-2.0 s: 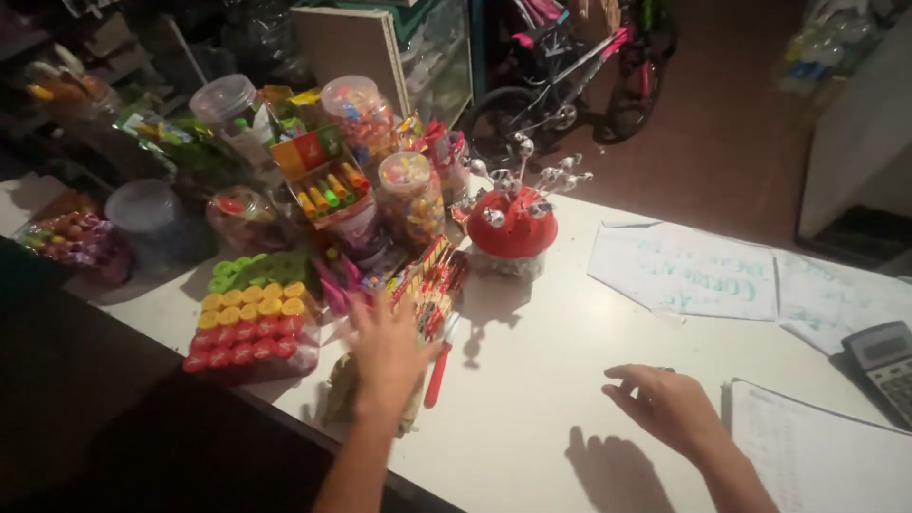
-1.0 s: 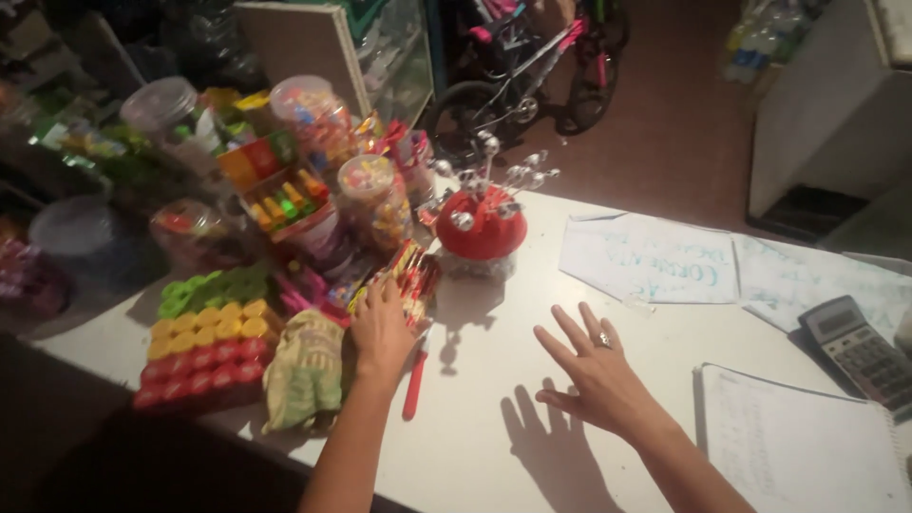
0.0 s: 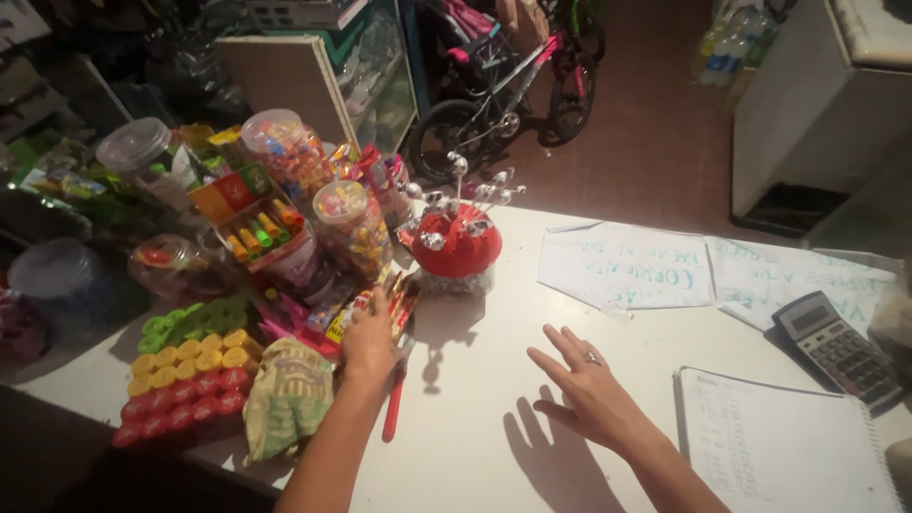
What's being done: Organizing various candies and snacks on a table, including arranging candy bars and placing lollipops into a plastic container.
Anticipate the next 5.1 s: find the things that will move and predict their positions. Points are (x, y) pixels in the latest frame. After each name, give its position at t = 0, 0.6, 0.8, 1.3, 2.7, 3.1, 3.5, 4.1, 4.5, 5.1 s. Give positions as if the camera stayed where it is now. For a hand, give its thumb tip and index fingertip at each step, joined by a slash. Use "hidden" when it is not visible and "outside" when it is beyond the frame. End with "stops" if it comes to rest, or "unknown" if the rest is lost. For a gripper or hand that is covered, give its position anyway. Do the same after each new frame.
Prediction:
yellow striped candy bar: hidden hidden (400, 309) (462, 369) (618, 319) (625, 326) stops
yellow striped candy bar: hidden hidden hidden hidden (581, 328) (583, 313) (590, 313) (600, 321) stops
yellow striped candy bar: hidden hidden hidden hidden (563, 334) (562, 334) (547, 322) (550, 322) (548, 311) (569, 312)
yellow striped candy bar: hidden hidden hidden hidden (552, 339) (554, 340) (531, 337) (535, 340) (535, 339) (526, 337)
left hand: (399, 351)/(375, 287) (393, 352)/(366, 299) (388, 346)/(367, 314) (481, 397)/(473, 361) (565, 325)/(566, 315) (564, 327)/(567, 314) (542, 328)/(534, 314) (553, 331)/(537, 318) (552, 329)/(546, 316) (534, 317)/(534, 316)
right hand: (542, 405)/(532, 354) (545, 400)/(535, 349) (547, 401)/(538, 349) (534, 398)/(527, 365) (572, 348)/(592, 313) (572, 355)/(572, 324) (575, 341)/(583, 314) (559, 337)/(576, 312) (551, 352)/(554, 321) (550, 337)/(562, 323)

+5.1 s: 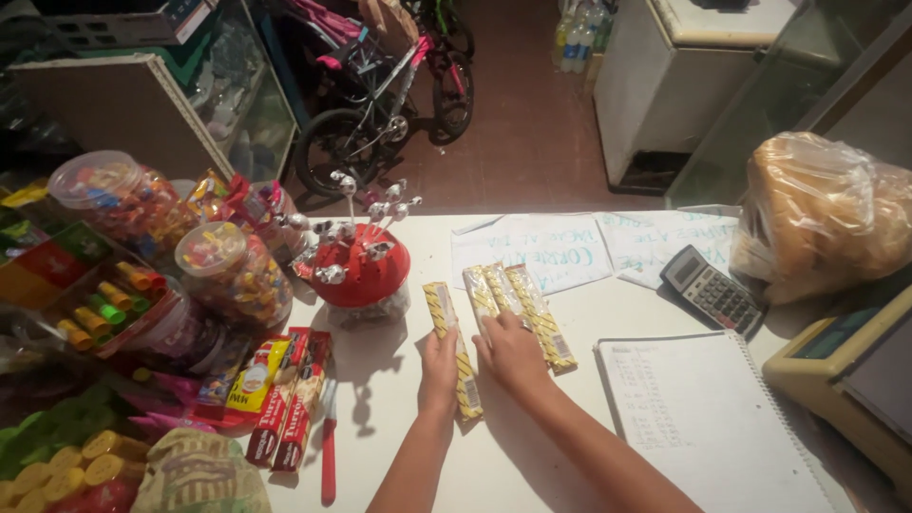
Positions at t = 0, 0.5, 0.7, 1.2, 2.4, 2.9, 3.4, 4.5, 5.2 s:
yellow striped candy bar: (452, 349) (451, 328) (457, 311) (479, 309) stops
red turron bar: (279, 396) (279, 396) (279, 396) (281, 400) (358, 394) (431, 319) (459, 298) stops
red turron bar: (302, 400) (302, 400) (302, 400) (302, 400) (302, 400) (302, 400) (302, 400) (288, 394) (431, 326)
left hand: (456, 327)/(455, 324) (454, 321)/(460, 318) (454, 325)/(437, 314) (337, 390)/(308, 378) (371, 428)/(344, 418) (443, 364)/(439, 324) (460, 322)/(460, 306) (307, 411)/(274, 418) (435, 344)/(418, 337)
right hand: (475, 341)/(484, 324) (452, 380)/(462, 326) (462, 357)/(463, 317) (453, 360)/(469, 360) (461, 383)/(451, 349) (472, 375)/(466, 345) (478, 356)/(481, 325) (480, 358)/(485, 311) (482, 357)/(491, 310)

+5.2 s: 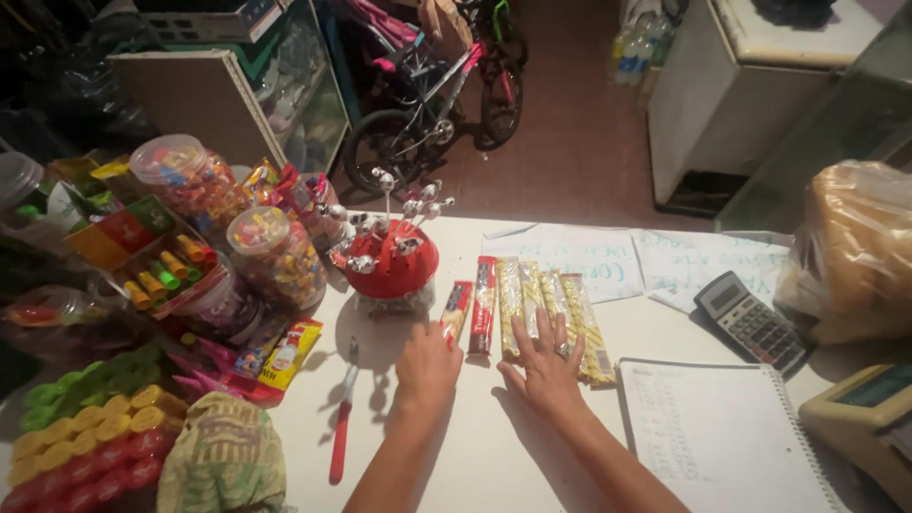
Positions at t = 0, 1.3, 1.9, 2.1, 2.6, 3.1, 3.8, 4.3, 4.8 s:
red turron bar: (450, 325) (457, 306) stops
yellow and red snack packet: (289, 355) (288, 349) (293, 346) (295, 345) (300, 341) (393, 344) (437, 378) (410, 375) (414, 367)
left hand: (454, 343)/(438, 335) (288, 375)/(284, 368) (281, 363)/(283, 362) (281, 362)/(280, 360) (302, 357)/(283, 358) (376, 352)/(362, 357) (405, 372)/(424, 362) (380, 349)/(396, 350) (354, 362)/(373, 352)
right hand: (499, 363)/(513, 317) (495, 368)/(506, 321) (497, 369)/(508, 321) (497, 369)/(508, 321) (497, 369)/(509, 321) (494, 371)/(507, 322) (467, 428)/(448, 381) (444, 450)/(447, 438) (463, 501)/(447, 472)

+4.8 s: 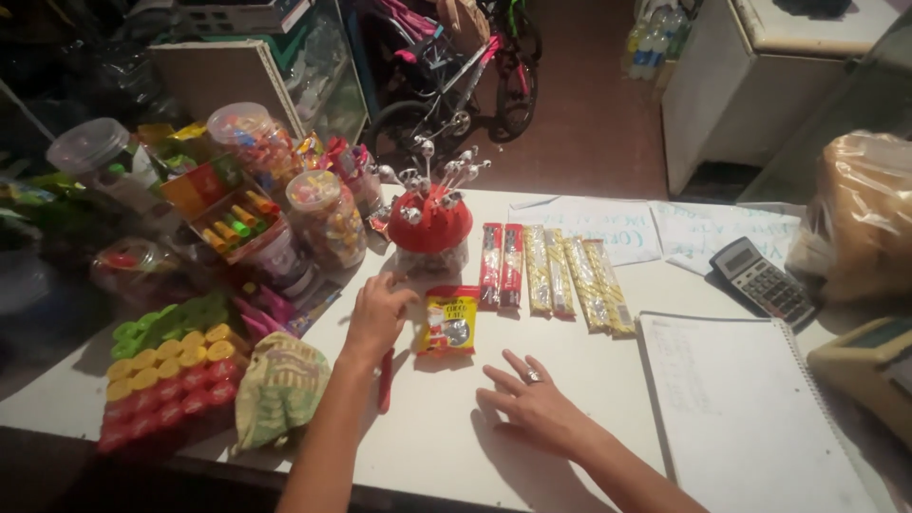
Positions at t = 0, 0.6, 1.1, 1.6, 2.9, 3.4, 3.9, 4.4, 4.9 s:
small blue-purple candy bar: (315, 309) (315, 309) (315, 309) (315, 309) (315, 309) (320, 295) (357, 305) (467, 321) (465, 309)
left hand: (398, 308)/(415, 300) (410, 339)/(413, 332) (409, 346)/(413, 335) (424, 326)/(432, 313) (414, 351)/(405, 332) (312, 312)/(320, 312) (343, 310)/(346, 311) (469, 341)/(474, 323) (400, 354)/(400, 338)
right hand: (499, 427)/(485, 401) (477, 471)/(462, 441) (500, 426)/(484, 387) (513, 334)/(503, 306) (527, 350)/(515, 324) (533, 369)/(523, 342) (528, 364)/(520, 339) (490, 362)/(468, 348) (483, 356)/(476, 372)

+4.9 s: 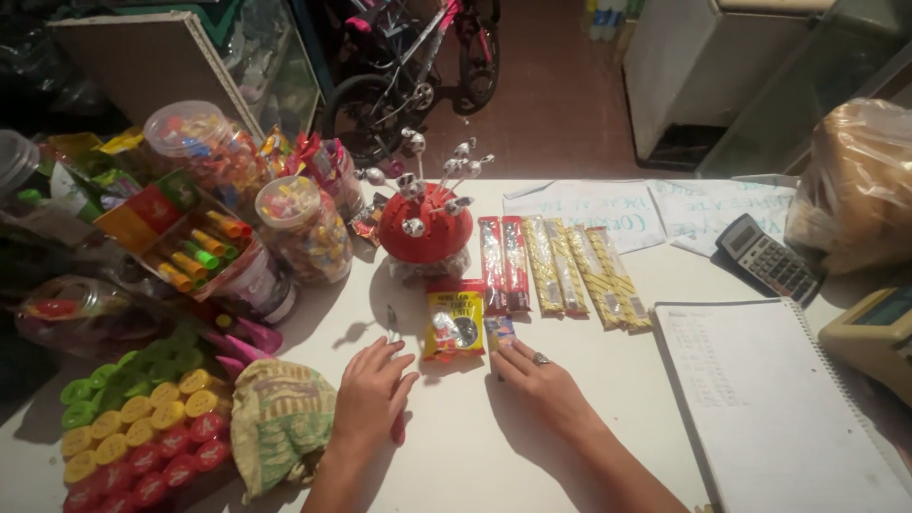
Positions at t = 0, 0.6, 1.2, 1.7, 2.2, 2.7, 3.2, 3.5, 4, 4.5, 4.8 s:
green and beige patterned cloth: (282, 425) (282, 425) (282, 425) (282, 425) (297, 420) (315, 428) (291, 414) stops
red dome lid holding lollipops: (425, 224) (425, 224) (425, 224) (425, 224) (425, 224) (425, 224) (425, 224) (425, 219) (426, 217) (425, 212) (462, 230)
left hand: (414, 377)/(411, 358) (354, 364)/(352, 353) (227, 340)/(228, 331) (259, 371)/(236, 366) (303, 416)/(279, 388) (330, 421)/(304, 385) (443, 281)/(366, 232) (442, 244)/(383, 206) (434, 248)/(384, 213) (438, 236)/(378, 197) (471, 275)/(414, 215)
right hand: (517, 381)/(512, 400) (504, 396)/(489, 372) (505, 396)/(492, 373) (496, 400)/(484, 377) (489, 403)/(478, 383) (488, 335)/(487, 293) (440, 271)/(475, 200) (430, 278)/(445, 210) (429, 267)/(454, 196) (427, 263)/(453, 182) (462, 292)/(485, 211)

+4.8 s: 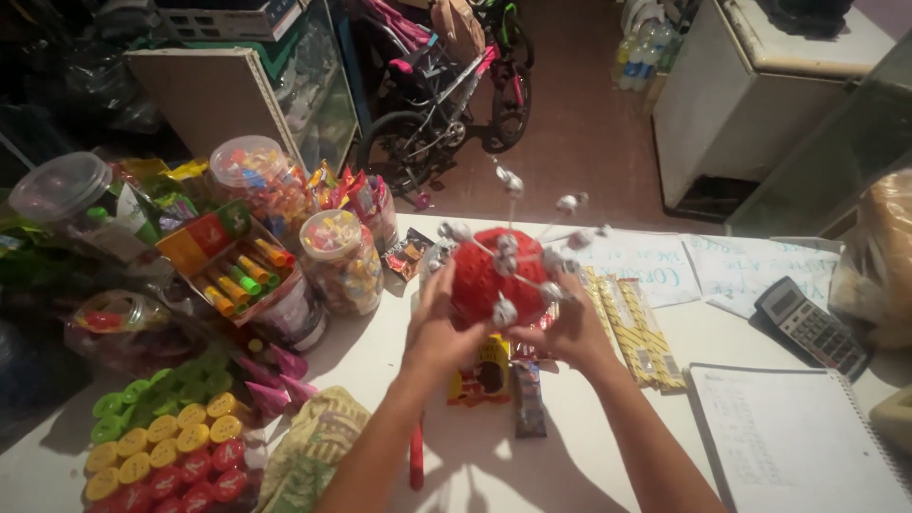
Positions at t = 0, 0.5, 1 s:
red dome lid holding lollipops: (502, 278) (544, 364) (570, 358)
left hand: (508, 324)/(454, 259) (532, 404)/(498, 355) (552, 392)/(524, 398)
right hand: (497, 340)/(525, 260) (545, 416)/(560, 361) (563, 400)/(566, 380)

